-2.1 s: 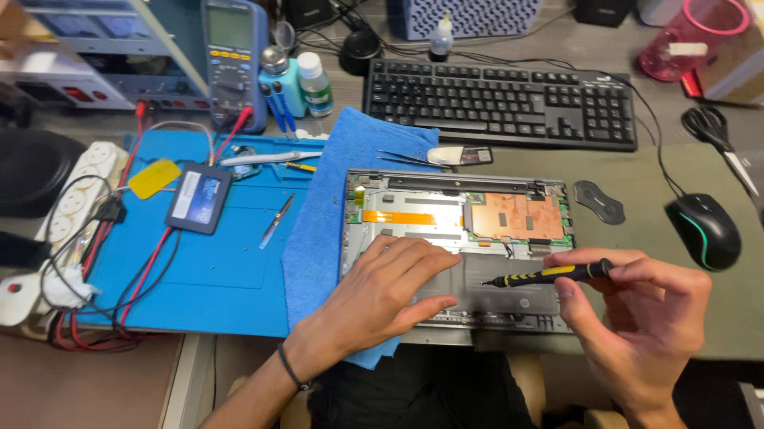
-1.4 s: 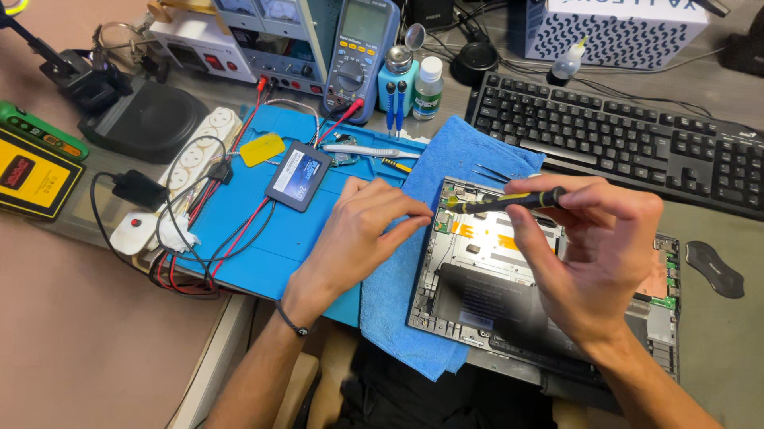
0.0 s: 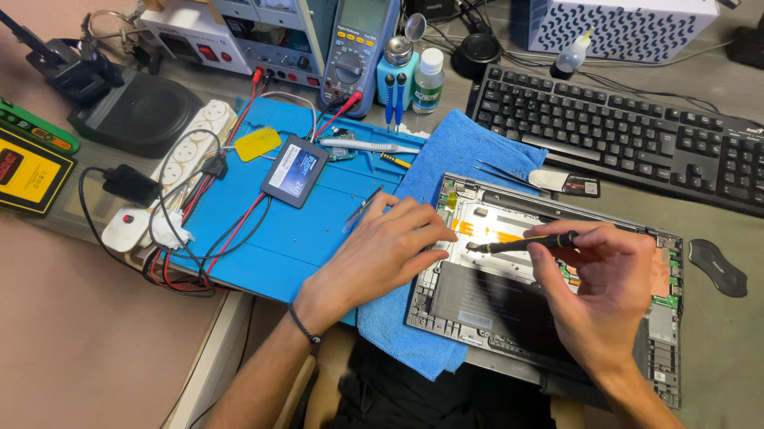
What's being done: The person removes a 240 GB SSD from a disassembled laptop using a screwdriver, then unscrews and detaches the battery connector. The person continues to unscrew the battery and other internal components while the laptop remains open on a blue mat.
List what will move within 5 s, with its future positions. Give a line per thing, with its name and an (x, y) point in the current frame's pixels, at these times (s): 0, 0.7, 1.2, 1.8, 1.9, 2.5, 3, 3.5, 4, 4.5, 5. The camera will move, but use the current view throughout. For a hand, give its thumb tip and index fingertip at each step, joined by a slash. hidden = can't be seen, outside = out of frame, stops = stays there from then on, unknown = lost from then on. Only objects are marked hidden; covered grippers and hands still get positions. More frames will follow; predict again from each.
black and yellow precision screwdriver: (525, 244) (528, 242) (606, 257) (685, 311) (709, 329) outside outside outside outside (751, 374) (715, 379)
left hand: (447, 255)/(452, 242) (464, 251)/(464, 243) (423, 201)/(423, 196) (423, 201)/(426, 194) (446, 228)/(448, 217) (584, 380)/(573, 359) (597, 366)/(601, 344) (592, 367)/(598, 344) (588, 365)/(597, 342) (554, 355)/(575, 319) (473, 330)/(481, 301)
right hand: (538, 252)/(585, 243) (541, 251)/(603, 243) (626, 262)/(702, 270) (705, 316)/(720, 308) (731, 337)/(741, 323) outside outside outside outside (750, 390)/outside (742, 389)/(743, 377)

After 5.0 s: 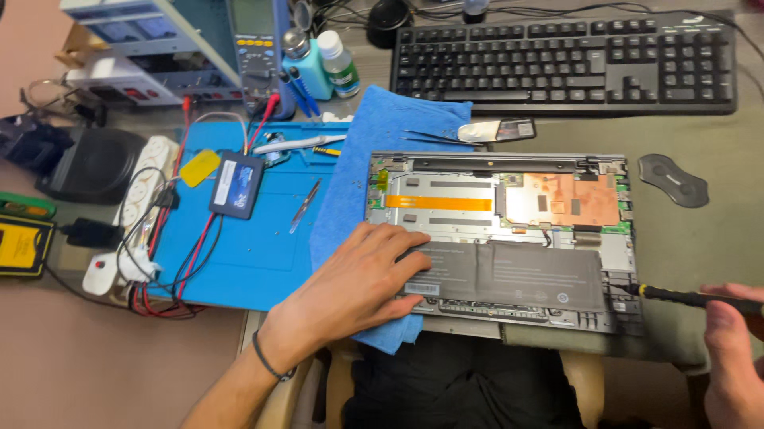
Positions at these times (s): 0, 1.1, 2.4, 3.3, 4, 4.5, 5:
black and yellow precision screwdriver: (692, 299) (713, 298) (674, 278) (672, 276) (672, 277) (648, 275) (653, 276)
left hand: (419, 301)/(419, 272) (424, 303)/(419, 271) (499, 319)/(513, 296) (504, 318)/(517, 309) (498, 321)/(517, 311) stops
right hand: (719, 304)/(722, 291) (727, 305)/outside (671, 268)/(756, 278) (660, 254)/(727, 272) (663, 267)/(699, 281) (666, 283)/(717, 266) (632, 275)/(680, 264)

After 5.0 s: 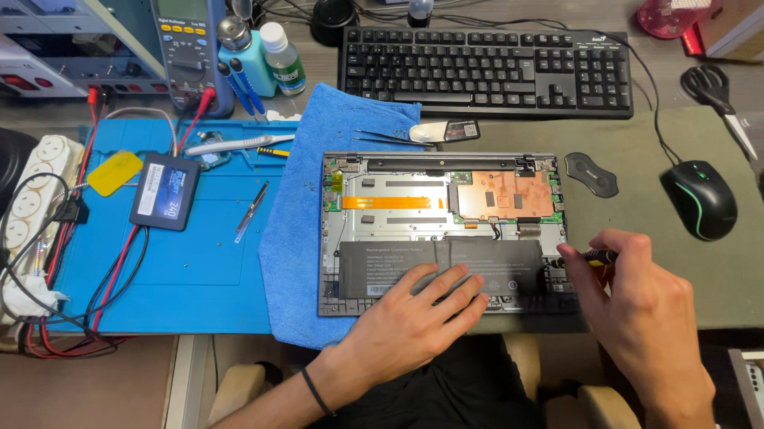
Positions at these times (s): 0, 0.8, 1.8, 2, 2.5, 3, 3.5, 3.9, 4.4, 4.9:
black and yellow precision screwdriver: (585, 259) (592, 256) (600, 253) (600, 255) (603, 249) (591, 251) (593, 249) (597, 253) stops
flat metal pry tool with black handle: (444, 131) (444, 131) (444, 131) (444, 131) (444, 131) (450, 132) (465, 82) (440, 122) (454, 131) (496, 126)
left hand: (462, 316)/(480, 301) (463, 315)/(483, 301) (464, 316)/(485, 302) (465, 316)/(478, 293) (403, 152)/(404, 146) (445, 141)/(437, 127) (469, 93)/(467, 86) (441, 130)/(439, 133) (444, 129)/(454, 147) (489, 127)/(491, 120)
right hand: (569, 259)/(606, 247) (585, 244)/(605, 229) (609, 263)/(648, 248) (615, 248)/(659, 241) (613, 254)/(654, 239) (602, 255)/(642, 240) (602, 253)/(646, 242) (605, 252)/(654, 246) (607, 259)/(648, 253) (607, 261)/(650, 252)

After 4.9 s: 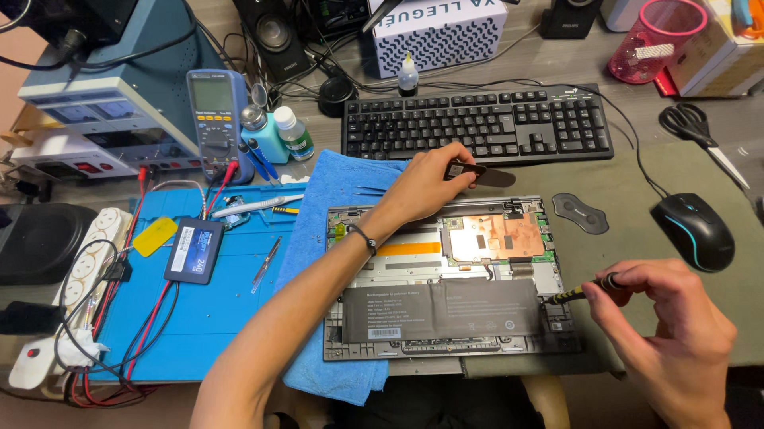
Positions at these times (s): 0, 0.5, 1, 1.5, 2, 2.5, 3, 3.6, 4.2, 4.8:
black and yellow precision screwdriver: (583, 290) (580, 286) (577, 290) (572, 289) (578, 290) (579, 287) (589, 281) (459, 237) (451, 248) (531, 249)
left hand: (471, 176)/(473, 170) (445, 221)/(446, 216) (420, 236)/(427, 225) (421, 238)/(426, 229) (422, 240)/(426, 230) (422, 242)/(426, 232) (441, 254)/(448, 251) (418, 266)/(418, 256) (297, 224)/(293, 226) (306, 222)/(312, 215)
right hand: (589, 294)/(626, 284) (594, 296)/(615, 284) (581, 293)/(624, 283) (589, 298)/(617, 287) (588, 293)/(626, 288) (574, 292)/(612, 289) (600, 289)/(657, 284) (477, 244)/(523, 225) (467, 256)/(503, 231) (548, 249)/(579, 240)

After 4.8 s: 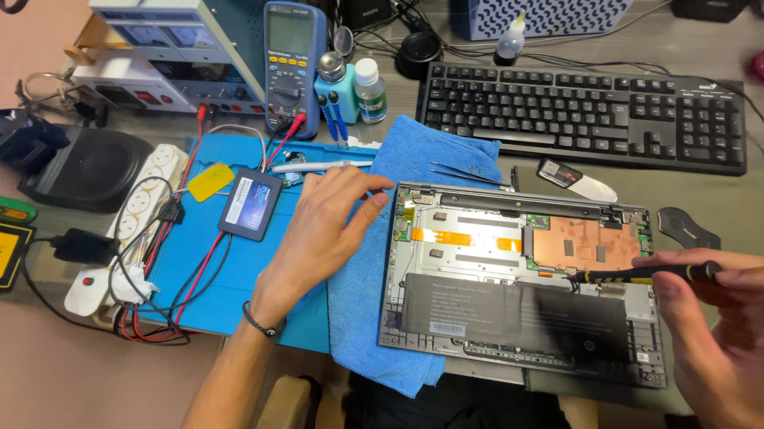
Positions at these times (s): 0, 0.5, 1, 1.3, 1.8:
black and yellow precision screwdriver: (645, 274) (726, 299) (727, 333) (704, 305) hidden
left hand: (387, 200)/(390, 192) (453, 236)/(457, 228) (444, 318)/(446, 275) (438, 342)/(446, 282) (442, 340)/(431, 294)
right hand: (667, 278)/(721, 279) (760, 286)/(746, 277) (753, 293)/(737, 285) (711, 298)/(719, 285) (632, 374)/(638, 321)

